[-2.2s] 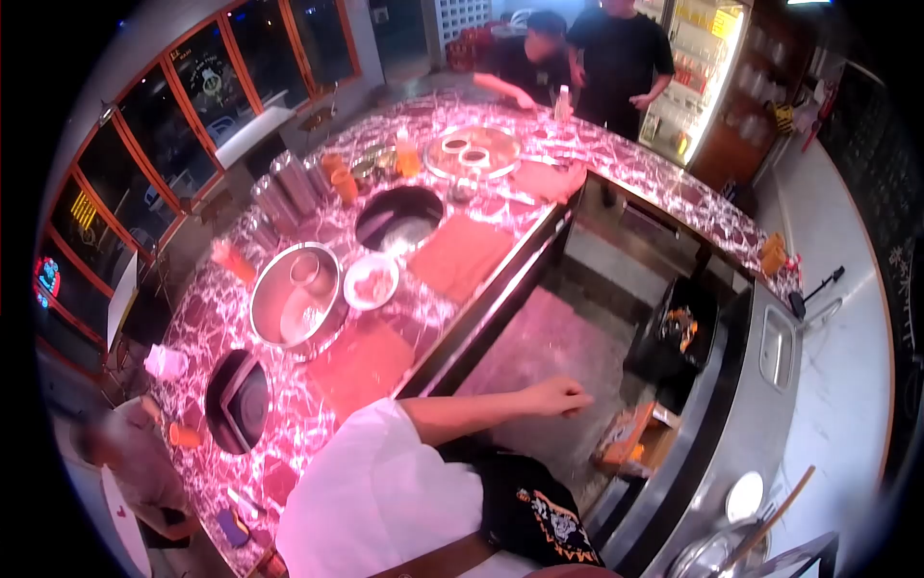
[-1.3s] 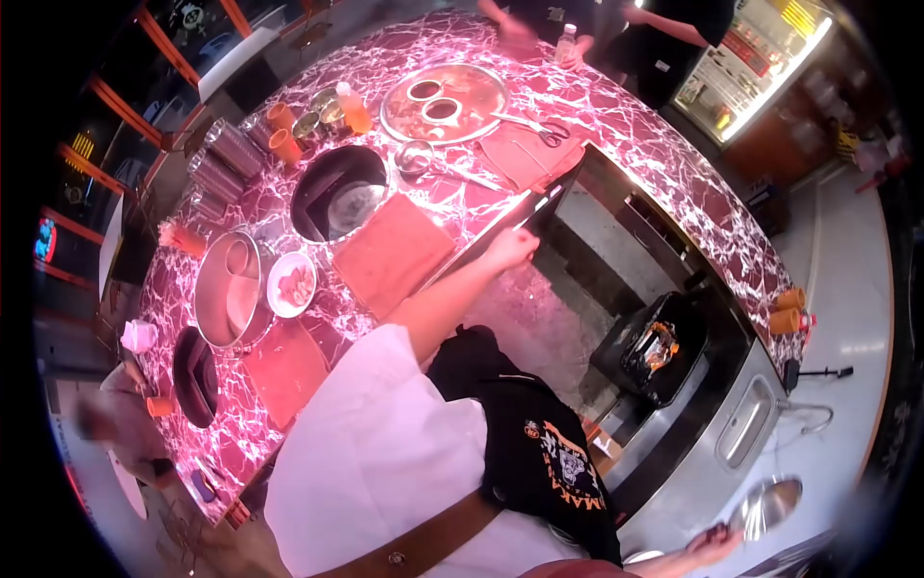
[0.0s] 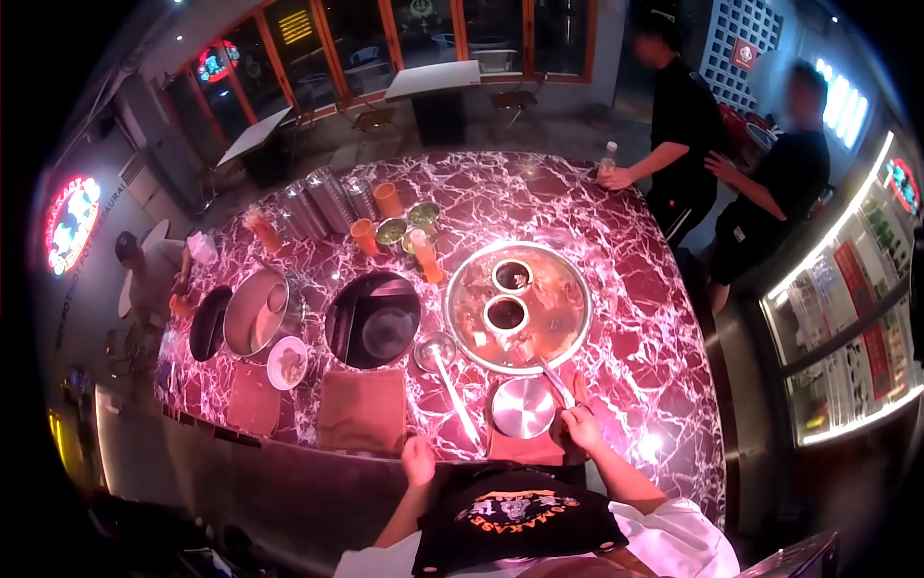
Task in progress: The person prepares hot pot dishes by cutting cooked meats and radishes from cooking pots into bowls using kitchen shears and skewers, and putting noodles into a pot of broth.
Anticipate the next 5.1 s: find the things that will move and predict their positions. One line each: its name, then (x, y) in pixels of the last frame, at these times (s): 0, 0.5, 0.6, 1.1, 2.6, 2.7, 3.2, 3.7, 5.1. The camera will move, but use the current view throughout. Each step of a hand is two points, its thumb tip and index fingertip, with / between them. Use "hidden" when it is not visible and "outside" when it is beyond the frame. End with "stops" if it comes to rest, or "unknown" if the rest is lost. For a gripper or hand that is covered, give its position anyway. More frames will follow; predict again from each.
black-handled kitchen shears: (557, 384) (560, 385) (562, 388) (577, 402) (573, 395) (572, 399) (573, 400) (577, 412) (580, 379)
left hand: (425, 436)/(431, 442) (421, 440)/(425, 442) (424, 441)/(426, 441) (416, 431)/(420, 431) (465, 417)/(469, 420) (460, 420)/(464, 424) (439, 426)/(445, 429) (417, 423)/(424, 423) (373, 445)/(375, 441)
right hand: (559, 417)/(561, 422) (569, 423)/(585, 392) (571, 422)/(584, 396) (579, 418)/(584, 415) (574, 411)/(580, 401) (575, 419)/(580, 410) (572, 423)/(584, 413) (571, 435)/(591, 429) (576, 391)/(594, 376)

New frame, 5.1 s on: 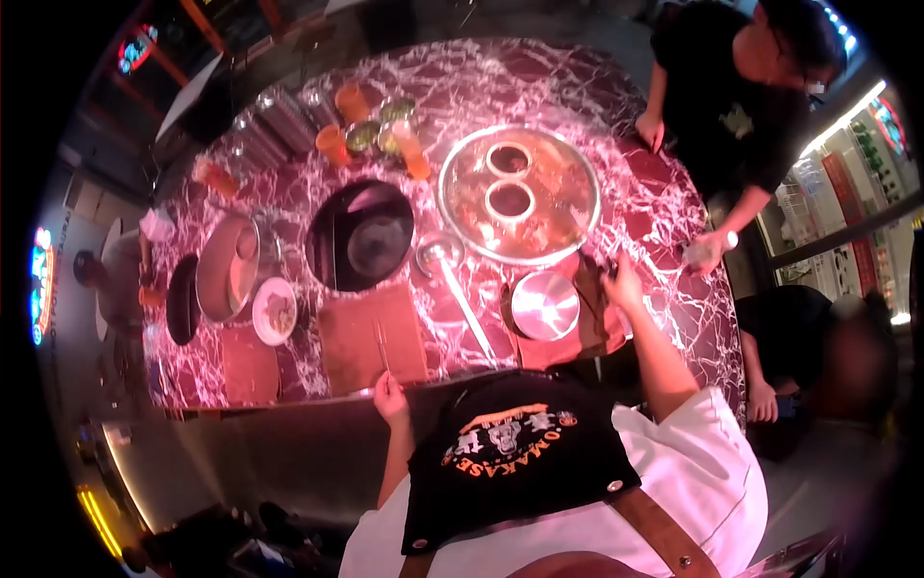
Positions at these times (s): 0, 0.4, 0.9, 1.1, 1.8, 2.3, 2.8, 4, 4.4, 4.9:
black-handled kitchen shears: (602, 263) (587, 284) (586, 280) (586, 281) (587, 281) (590, 279) (583, 213) (594, 290) (590, 219) (563, 177)
thin skewer: (383, 351) (381, 323) (369, 325) (371, 329) (374, 326) (376, 324) hidden hidden (366, 327) (386, 356)
left hand: (390, 376)/(391, 371) (384, 341)/(387, 341) (380, 345)/(385, 345) (379, 346)/(384, 346) (383, 345)/(384, 344) (384, 346)/(386, 342) (377, 344)/(376, 343) (371, 344)/(379, 345) (376, 346)/(379, 346) (399, 374)/(400, 373)
right hand: (602, 276)/(617, 259) (592, 318)/(606, 306) (598, 315)/(608, 305) (598, 314)/(607, 305) (596, 310)/(607, 299) (598, 307)/(611, 293) (588, 227)/(598, 215) (595, 318)/(609, 301) (600, 241)/(609, 224) (580, 184)/(582, 172)

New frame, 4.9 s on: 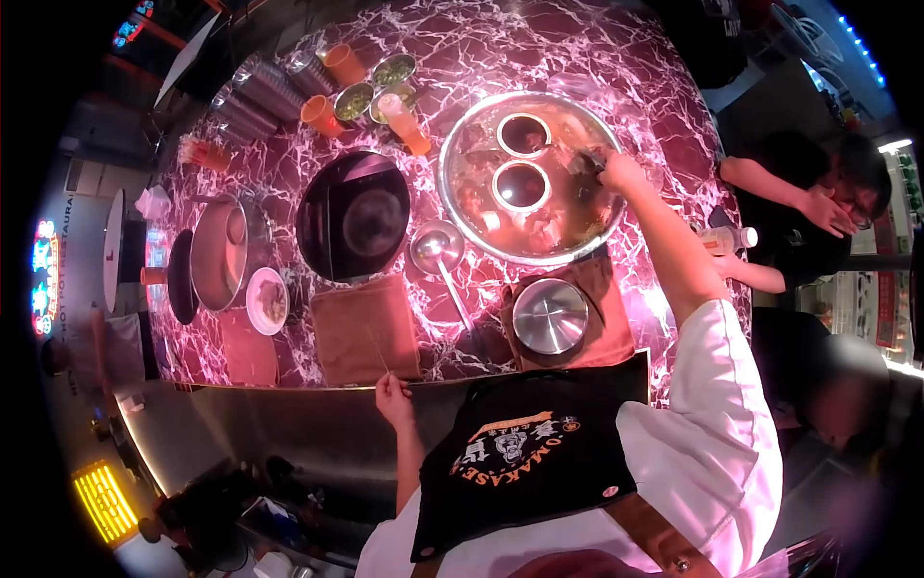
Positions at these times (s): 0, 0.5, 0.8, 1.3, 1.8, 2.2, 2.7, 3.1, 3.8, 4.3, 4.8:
black-handled kitchen shears: (586, 163) (629, 179) (640, 191) (618, 178) (602, 147) (610, 166) (625, 181) (633, 205) (591, 196) (612, 151) (628, 153)
thin skewer: (378, 354) (443, 254) (477, 267) (454, 289) (433, 309) hidden hidden hidden hidden (524, 125) (556, 135)
left hand: (392, 374)/(393, 371) (430, 282)/(434, 275) (467, 282)/(469, 274) (445, 315)/(448, 312) (429, 336)/(431, 331) (422, 334)/(425, 329) (437, 324)/(439, 319) (430, 305)/(433, 297) (444, 297)/(447, 292) (508, 117)/(507, 120) (537, 138)/(541, 136)
right hand: (606, 175)/(609, 160) (635, 209)/(643, 187) (644, 228)/(656, 205) (627, 195)/(640, 178) (613, 180)/(623, 165) (617, 188)/(634, 168) (622, 203)/(638, 186) (634, 227)/(644, 218) (595, 225)/(608, 202) (623, 180)/(635, 158) (645, 190)/(646, 163)

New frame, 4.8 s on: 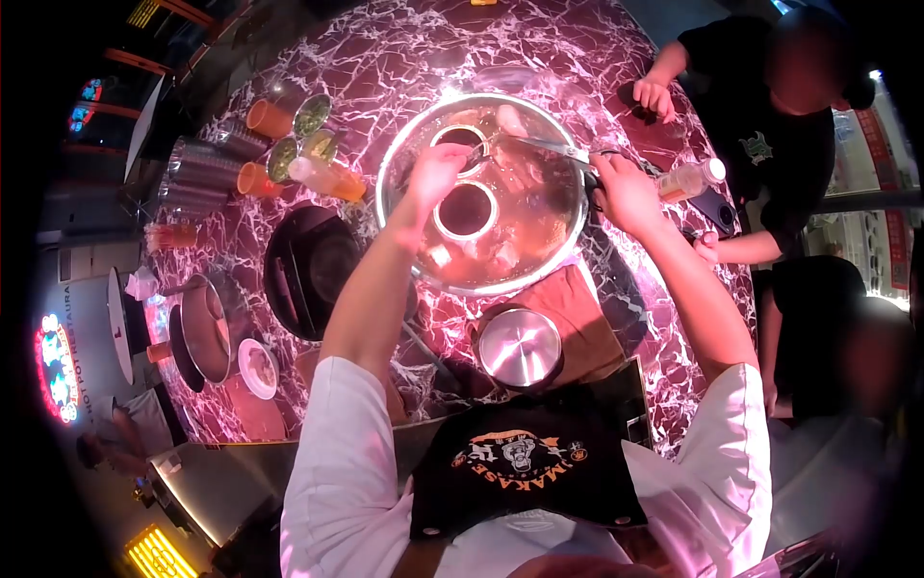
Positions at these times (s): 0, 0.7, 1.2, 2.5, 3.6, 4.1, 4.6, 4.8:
black-handled kitchen shears: (570, 152) (587, 280) (604, 256) (554, 206) (551, 365) (550, 409) (550, 413) (546, 407)
thin skewer: (487, 147) (491, 264) hidden (501, 184) (495, 359) (499, 382) stops
long curved pale sausage-like meat: (513, 124) (515, 233) (513, 232) (504, 225) (514, 234) stops
left hand: (464, 158)/(470, 152) (474, 281)/(477, 273) (488, 218)/(488, 217) (487, 201)/(490, 197) (478, 378)/(481, 368) (485, 397)/(488, 390) stops
right hand: (599, 192)/(595, 159) (610, 318)/(611, 287) (622, 292)/(635, 261) (563, 240)/(581, 207) (572, 411)/(584, 373) (573, 447)/(587, 416) (574, 452)/(585, 421) (562, 441)/(576, 411)

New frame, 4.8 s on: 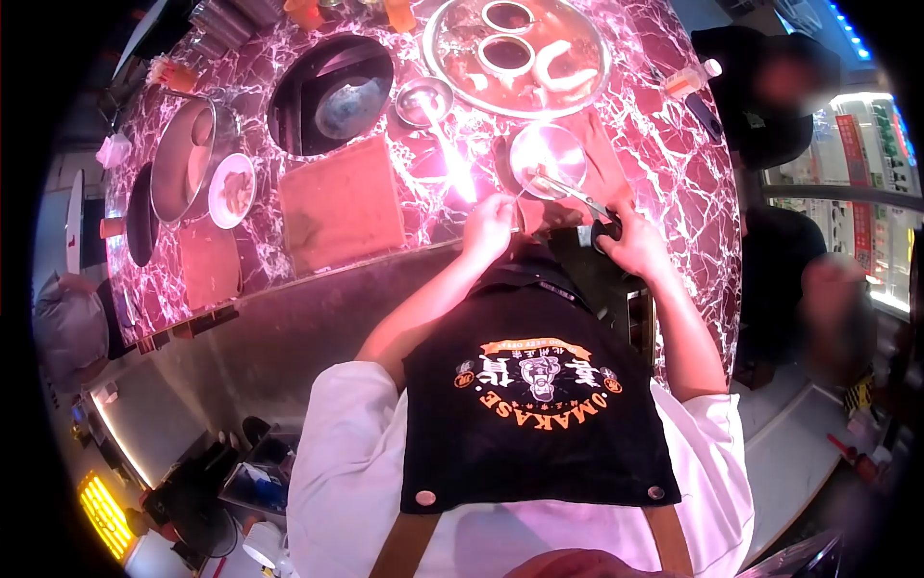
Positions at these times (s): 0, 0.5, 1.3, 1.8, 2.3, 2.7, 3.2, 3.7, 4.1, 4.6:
black-handled kitchen shears: (585, 199) (587, 192) (617, 169) (593, 71) (599, 66) (608, 80) (606, 137) (592, 186) (584, 187) (594, 192)
thin skewer: (523, 189) (532, 187) (511, 123) (548, 33) (541, 35) (546, 40) (534, 133) (523, 179) stops
left hand: (507, 206)/(509, 201) (519, 202)/(519, 199) (496, 121)/(492, 121) (533, 18)/(533, 23) (526, 32)/(525, 37) (528, 41)/(529, 43) (514, 145)/(516, 140) (506, 189)/(507, 185) stops
right hand: (601, 238)/(614, 210) (600, 227)/(615, 202) (642, 192)/(638, 171) (606, 81)/(606, 79) (611, 81)/(617, 76) (626, 106)/(627, 95) (623, 176)/(632, 147) (614, 225)/(619, 197) (601, 225)/(611, 195) (618, 234)/(625, 203)

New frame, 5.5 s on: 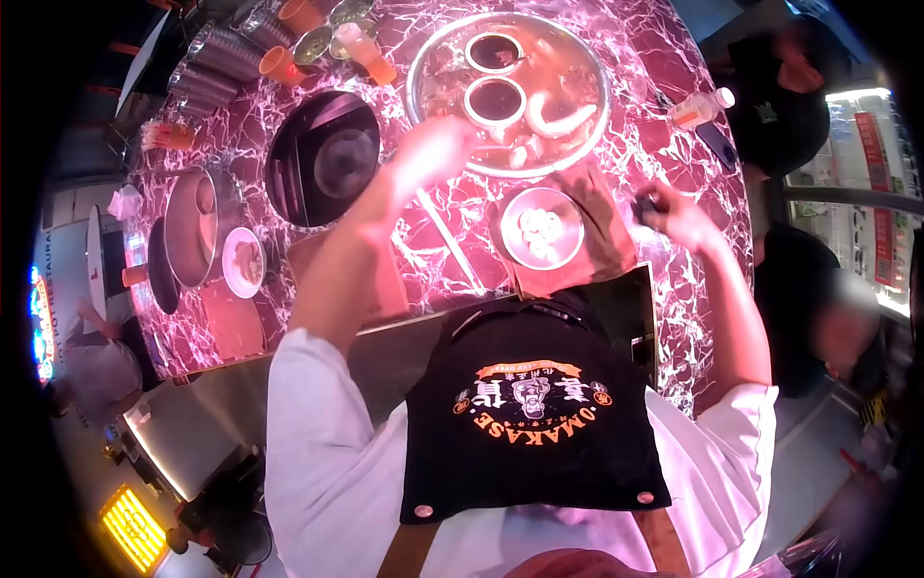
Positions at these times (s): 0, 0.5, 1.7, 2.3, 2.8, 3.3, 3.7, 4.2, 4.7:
black-handled kitchen shears: (644, 207) (620, 185) (591, 124) (585, 106) (601, 132) (586, 240) (573, 268) stops
thin skewer: (513, 201) (510, 166) (520, 60) (529, 89) (529, 89) (516, 237) (515, 272) (491, 273) (511, 258)
long curved pale sausage-like meat: (547, 129) (547, 129) (547, 129) (544, 107) (555, 109) stops
left hand: (468, 151)/(467, 152) (485, 163)/(486, 165) (503, 72)/(500, 75) (511, 95)/(513, 96) (507, 102)/(511, 100) (496, 254)/(500, 245) (493, 289)/(497, 280) (470, 293)/(472, 286) (495, 268)/(495, 262)
right hand: (642, 217)/(638, 197) (664, 226)/(651, 189) (600, 126)/(594, 129) (598, 129)/(605, 116) (617, 173)/(623, 151) (601, 283)/(611, 248) (597, 315)/(603, 285) stops

